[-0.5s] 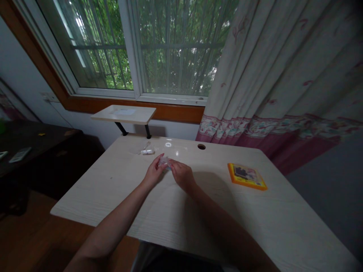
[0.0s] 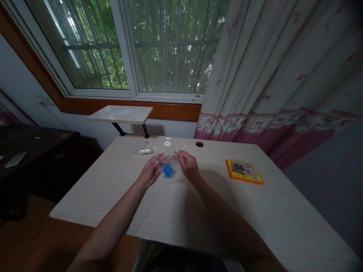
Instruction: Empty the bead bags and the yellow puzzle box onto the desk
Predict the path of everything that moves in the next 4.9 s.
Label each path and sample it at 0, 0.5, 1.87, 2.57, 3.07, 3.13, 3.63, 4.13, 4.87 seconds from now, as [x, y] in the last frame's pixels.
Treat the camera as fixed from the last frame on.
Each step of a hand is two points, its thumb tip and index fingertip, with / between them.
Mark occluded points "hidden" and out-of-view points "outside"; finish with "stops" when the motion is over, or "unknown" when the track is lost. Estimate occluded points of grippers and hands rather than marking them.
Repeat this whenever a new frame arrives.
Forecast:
clear case for blue beads: [167, 165] [160, 159] hidden [159, 161] [158, 155] [158, 147] [149, 139] [149, 139] [154, 141]
blue beads: [168, 170] [157, 163] hidden [156, 163] stops
left hand: [159, 161]/[162, 155] [147, 154]/[151, 151] unknown
right hand: [179, 154]/[174, 154] [181, 152]/[178, 148] [215, 150]/[208, 142] [224, 150]/[218, 141] [225, 150]/[219, 139] [225, 150]/[219, 139] [231, 150]/[223, 140] [243, 151]/[236, 140] [244, 172]/[241, 160]

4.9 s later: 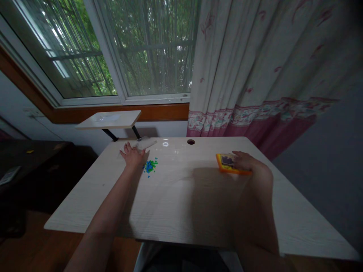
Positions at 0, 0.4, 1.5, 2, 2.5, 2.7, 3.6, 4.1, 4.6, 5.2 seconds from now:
clear case for brown beads: [229, 159] [222, 152] [158, 162] [155, 161] [165, 165] [165, 167] [136, 160] [144, 158] [147, 158] [143, 151]
dark brown beads: [227, 160] [222, 151] [158, 162] [156, 163] [166, 168] [167, 170] [138, 160] [143, 163] [146, 165] [147, 166]
left hand: [144, 150]/[136, 149] [153, 156]/[151, 150] [158, 164]/[160, 158] [157, 164]/[158, 157] [158, 174]/[164, 161] [153, 175]/[163, 163] [137, 165]/[134, 154] [142, 165]/[140, 150] [149, 166]/[147, 151] [144, 161]/[136, 145]
right hand: [235, 164]/[232, 154] [223, 153]/[227, 142] [165, 164]/[161, 160] [163, 163]/[160, 159] [175, 149]/[172, 150] [180, 151]/[180, 155] [191, 142]/[190, 141] stops

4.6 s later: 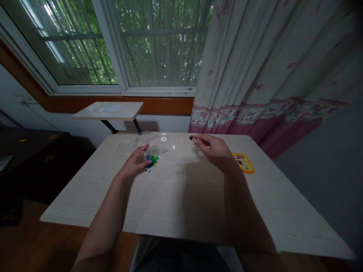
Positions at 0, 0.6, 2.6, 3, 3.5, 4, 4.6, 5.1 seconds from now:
clear case for brown beads: [149, 153] [146, 145] [133, 146] stops
yellow puzzle box: [242, 162] [242, 162] hidden [216, 156] [194, 151] [172, 151] [152, 150] [151, 148]
left hand: [150, 161]/[148, 145] [145, 155]/[137, 138] [140, 151]/[133, 142] [148, 155]/[144, 146] [151, 155]/[150, 148] [159, 157]/[156, 147] [143, 147]/[151, 146] [142, 148]/[141, 146]

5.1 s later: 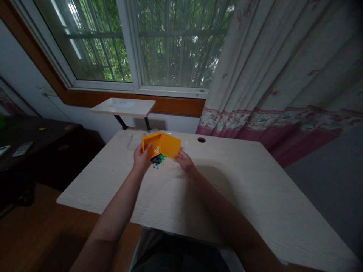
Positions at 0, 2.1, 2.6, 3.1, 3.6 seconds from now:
yellow puzzle box: [161, 146] [170, 146] [192, 135] [176, 139] [176, 139]
left hand: [151, 145]/[150, 143] [158, 149]/[157, 150] [141, 143]/[151, 146] [134, 142]/[145, 147] [140, 143]/[150, 149]
right hand: [172, 154]/[171, 151] [187, 145]/[185, 144] [206, 134]/[204, 135] [186, 141]/[189, 137] [195, 147]/[197, 140]

